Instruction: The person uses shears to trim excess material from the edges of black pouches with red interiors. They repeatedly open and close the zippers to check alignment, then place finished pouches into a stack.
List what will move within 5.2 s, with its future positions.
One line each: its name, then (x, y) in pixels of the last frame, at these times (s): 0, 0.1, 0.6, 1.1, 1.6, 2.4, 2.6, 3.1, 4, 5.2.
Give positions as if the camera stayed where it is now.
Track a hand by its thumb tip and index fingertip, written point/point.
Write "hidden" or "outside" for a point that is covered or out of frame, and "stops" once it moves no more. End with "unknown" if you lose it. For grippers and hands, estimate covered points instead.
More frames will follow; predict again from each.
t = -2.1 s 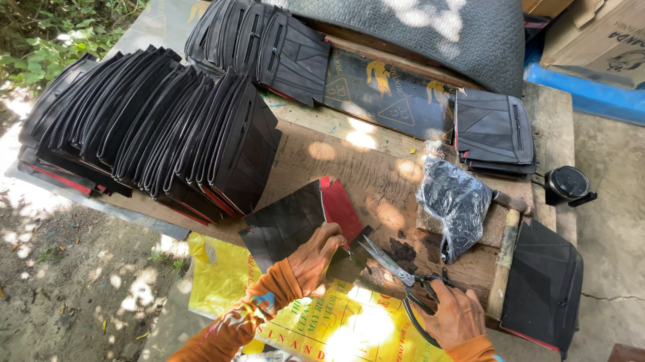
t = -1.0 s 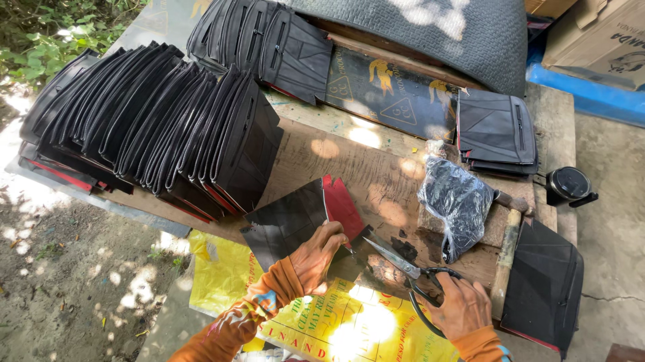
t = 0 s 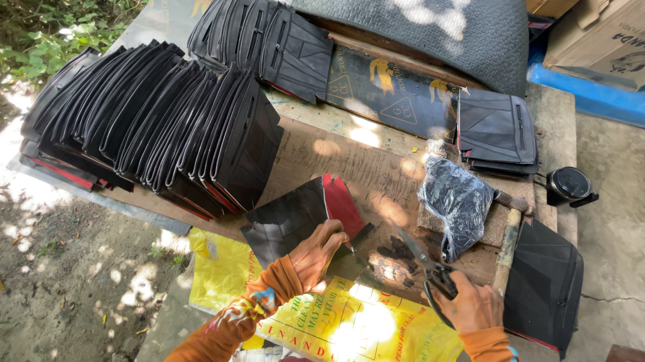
black pouch with red lining: (304, 221) (305, 221) (332, 199) (357, 203) (368, 247) (366, 250) (358, 243) (339, 237) (343, 240) (351, 232)
black-handled metal shears: (431, 269) (436, 268) (432, 266) (444, 265) stops
left hand: (332, 276)/(345, 237) (337, 270)/(344, 237) (315, 213)/(317, 212) (344, 214)/(349, 211) (322, 203)/(322, 201) (318, 211)/(318, 208) (323, 200)/(323, 194) (359, 191)/(351, 182) (371, 196)/(367, 188) (381, 187)/(381, 178)
right hand: (431, 288)/(452, 286) (434, 290)/(461, 280) (425, 288)/(441, 247) (389, 243)/(389, 232) (439, 259)/(435, 232) (427, 262)/(420, 255) (429, 277)/(421, 263) (459, 238)/(477, 229) (445, 251)/(433, 241) (452, 257)/(440, 247)

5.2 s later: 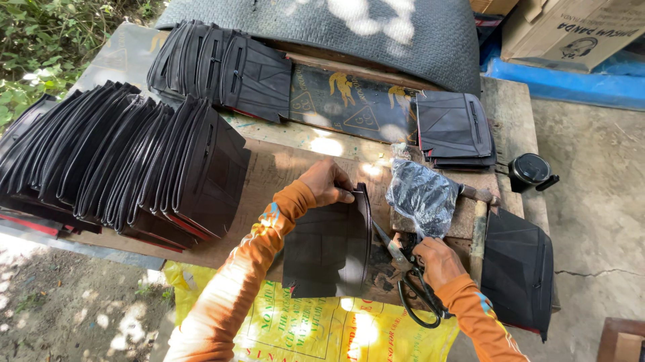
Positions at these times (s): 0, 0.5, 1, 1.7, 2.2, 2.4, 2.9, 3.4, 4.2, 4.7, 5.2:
black pouch with red lining: (326, 247) (326, 250) (324, 253) (327, 258) (326, 258) (325, 259) (326, 258) (312, 246) (343, 268) (355, 272) (355, 276)
small dark zipper slider: hidden (408, 248) (401, 247) (388, 219) (374, 214) (373, 214) (373, 215) (322, 190) (352, 195) (364, 197) (366, 201)
left hand: (351, 200)/(350, 190) (350, 202)/(349, 193) (350, 207)/(347, 198) (361, 213)/(360, 213) (366, 222)/(366, 222) (367, 223)/(367, 223) (368, 221)/(364, 223) (315, 196)/(314, 193) (303, 173)/(313, 176) (360, 207)/(355, 215) (361, 210)/(358, 218)
right hand: (429, 260)/(416, 252) (427, 253)/(418, 242) (418, 253)/(410, 246) (402, 218)/(391, 211) (383, 213)/(377, 206) (381, 215)/(376, 208) (379, 214)/(374, 209) (387, 228)/(369, 205) (411, 208)/(406, 197) (384, 216)/(381, 210) (384, 220)/(387, 212)

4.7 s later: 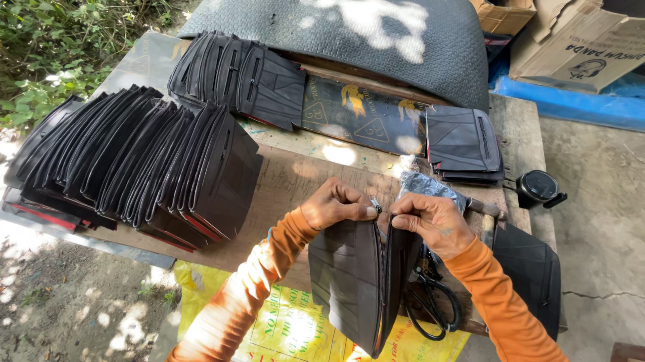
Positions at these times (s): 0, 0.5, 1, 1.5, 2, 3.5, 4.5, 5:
black pouch with red lining: (365, 277) (365, 281) (363, 284) (363, 287) stops
small dark zipper slider: (376, 204) (378, 207) (380, 215) (383, 221) (385, 223) (384, 237) stops
left hand: (371, 213)/(366, 221) (373, 216)/(370, 224) (375, 226)/(373, 229) (376, 231)/(368, 235) (378, 234)/(366, 239) (376, 236)/(381, 232) stops
right hand: (395, 223)/(391, 217) (395, 227)/(397, 220) (395, 236)/(394, 215) (397, 241)/(399, 219) (396, 239)/(391, 212) stops

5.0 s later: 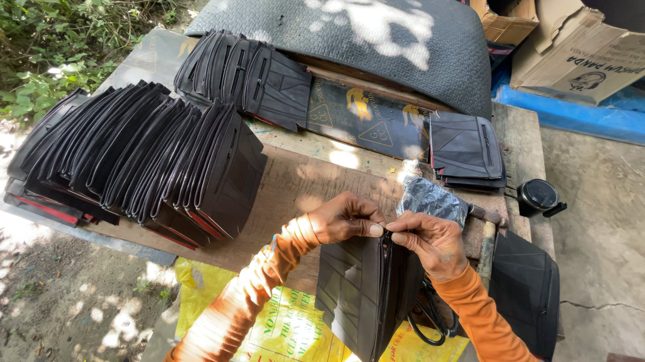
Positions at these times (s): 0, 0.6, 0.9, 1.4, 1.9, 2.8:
black pouch with red lining: (367, 292) (372, 293) (374, 293) (376, 290) (373, 273) (362, 232)
small dark zipper slider: (387, 236) (388, 234) (386, 232) (395, 227) (393, 241) (373, 266)
left hand: (379, 234)/(382, 232) (379, 232)/(381, 232) (378, 229)/(381, 232) (386, 223)/(386, 227) (379, 201)/(381, 205) (353, 152)/(354, 157)
right hand: (394, 239)/(393, 229) (393, 232)/(400, 229) (391, 233)/(391, 232) (400, 246)/(404, 222) (400, 235)/(399, 234) (381, 266)/(386, 265)

